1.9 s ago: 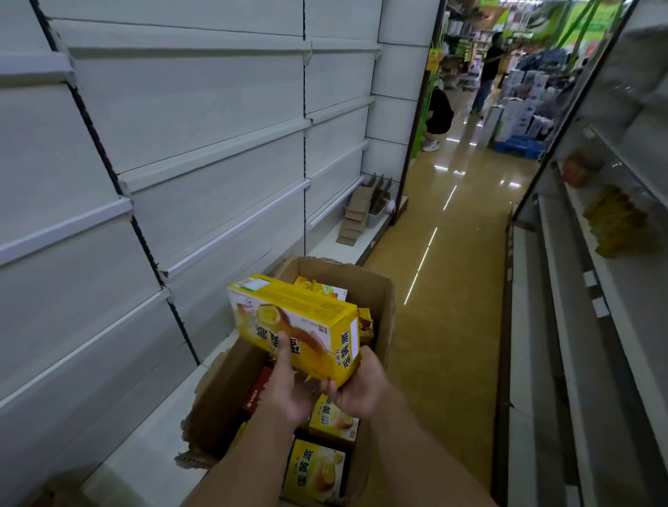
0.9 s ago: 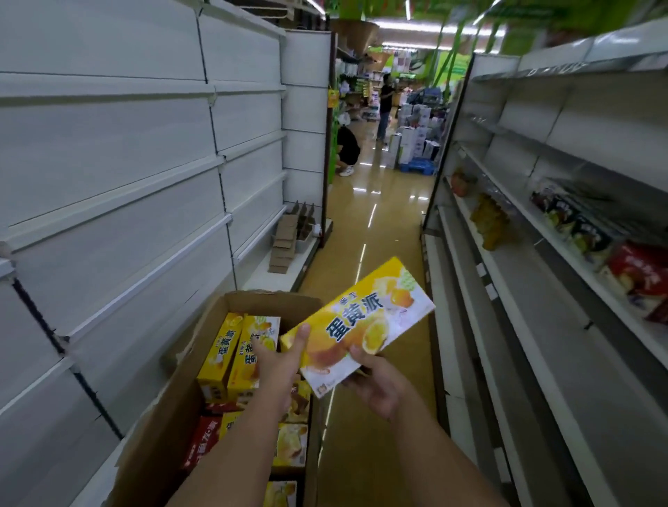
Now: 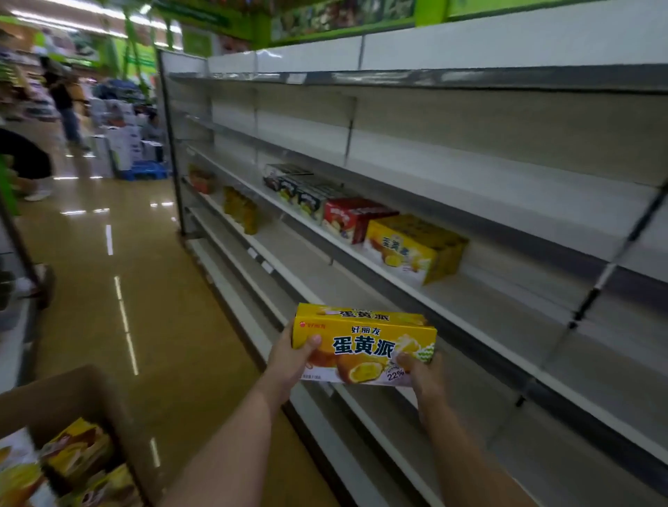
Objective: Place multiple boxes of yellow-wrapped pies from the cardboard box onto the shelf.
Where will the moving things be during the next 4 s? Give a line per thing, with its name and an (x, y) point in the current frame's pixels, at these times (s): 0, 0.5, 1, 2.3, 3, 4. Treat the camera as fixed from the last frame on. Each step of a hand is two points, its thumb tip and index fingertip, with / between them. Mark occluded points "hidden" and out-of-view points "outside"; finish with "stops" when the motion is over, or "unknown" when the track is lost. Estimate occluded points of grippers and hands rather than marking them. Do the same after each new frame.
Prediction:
large yellow egg-yolk pie box: (363, 346) (486, 309) (509, 300) (498, 273) (501, 281) (522, 282)
left hand: (320, 336)/(311, 323) (440, 291)/(426, 290) (472, 286)/(454, 281) (484, 280)/(486, 261) (483, 279)/(481, 285) (373, 290)/(361, 297)
right hand: (388, 356)/(403, 349) (506, 328)/(524, 333) (537, 324)/(562, 332) (517, 293)/(523, 294) (528, 300)/(528, 305) (420, 299)/(421, 295)

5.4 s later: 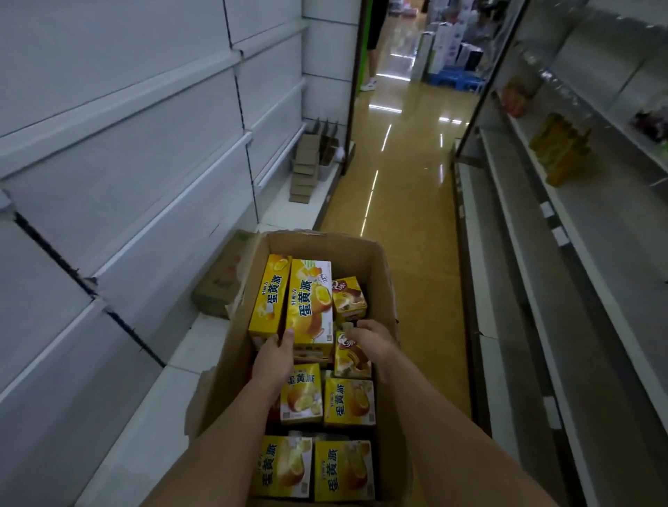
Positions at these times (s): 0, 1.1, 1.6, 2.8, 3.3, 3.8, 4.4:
large yellow egg-yolk pie box: (310, 303) (311, 301) (323, 293) (432, 325) outside outside outside
left hand: (287, 324)/(284, 335) (303, 305)/(286, 303) (310, 298)/(294, 297) (371, 319)/(377, 271) (664, 409)/(653, 361) outside outside
right hand: (345, 327)/(357, 322) (319, 309)/(318, 323) (346, 295)/(346, 303) (486, 343)/(502, 340) outside unknown

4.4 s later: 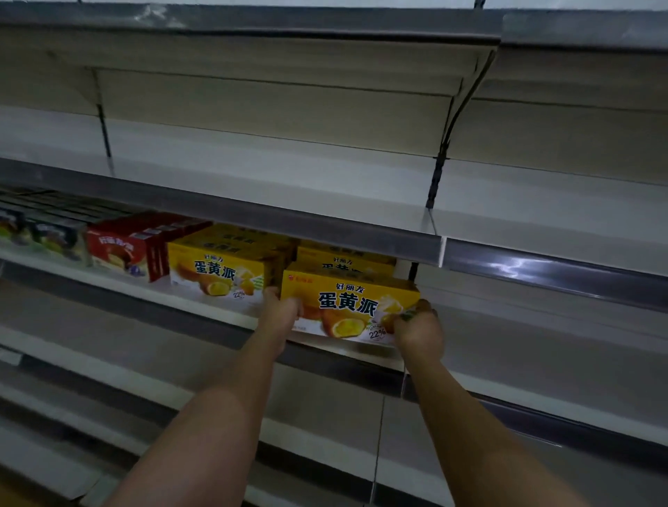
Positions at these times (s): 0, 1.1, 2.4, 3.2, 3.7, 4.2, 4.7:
large yellow egg-yolk pie box: (350, 304) (345, 283) (323, 280) stops
left hand: (298, 314)/(288, 293) (311, 288)/(299, 276) (178, 403)/(178, 405) unknown
right hand: (387, 316)/(405, 311) (350, 290)/(381, 289) (283, 343)/(287, 347) outside unknown

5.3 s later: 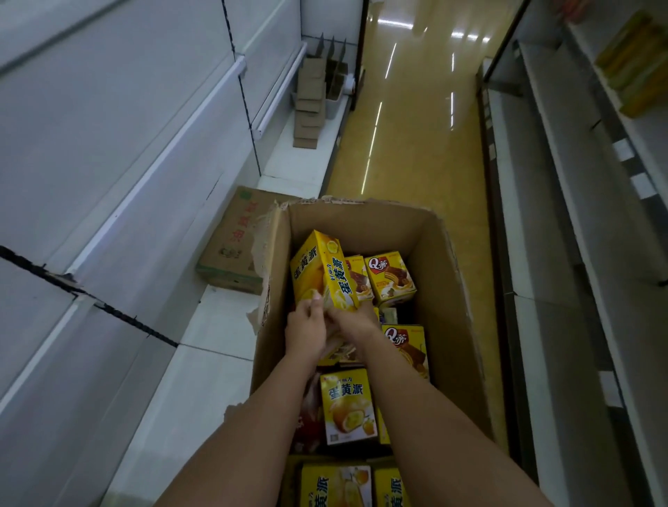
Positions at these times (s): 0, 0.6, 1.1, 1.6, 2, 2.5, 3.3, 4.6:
large yellow egg-yolk pie box: (325, 278) (358, 274) (408, 287) (518, 356) outside outside hidden hidden
left hand: (316, 293)/(323, 305) (347, 279)/(331, 269) (369, 299)/(387, 312) (558, 411)/(562, 425) outside outside unknown
right hand: (320, 302)/(352, 303) (378, 298)/(377, 287) (454, 322)/(457, 305) (596, 434)/(560, 410) outside unknown

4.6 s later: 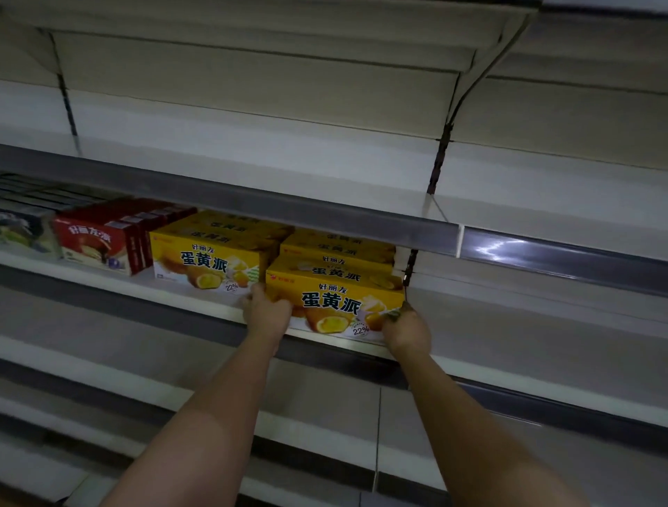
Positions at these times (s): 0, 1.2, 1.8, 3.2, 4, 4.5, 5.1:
large yellow egg-yolk pie box: (334, 300) (329, 283) (337, 294) stops
left hand: (287, 307)/(272, 286) (290, 290)/(285, 280) (278, 313)/(263, 311) unknown
right hand: (376, 316)/(385, 313) (358, 296)/(380, 299) (394, 303)/(398, 311) unknown

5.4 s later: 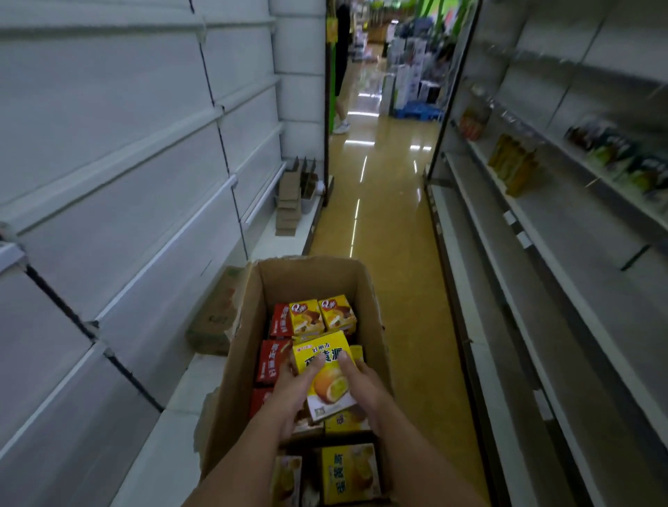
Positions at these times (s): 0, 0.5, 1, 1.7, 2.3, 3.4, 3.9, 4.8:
small yellow egg-yolk pie box: (327, 374) (402, 369) (510, 477) outside hidden hidden hidden hidden
left hand: (328, 347)/(301, 350) (367, 326)/(385, 342) (510, 440)/(519, 469) outside unknown
right hand: (338, 344)/(345, 352) (432, 348)/(401, 363) (532, 458)/(503, 446) outside unknown

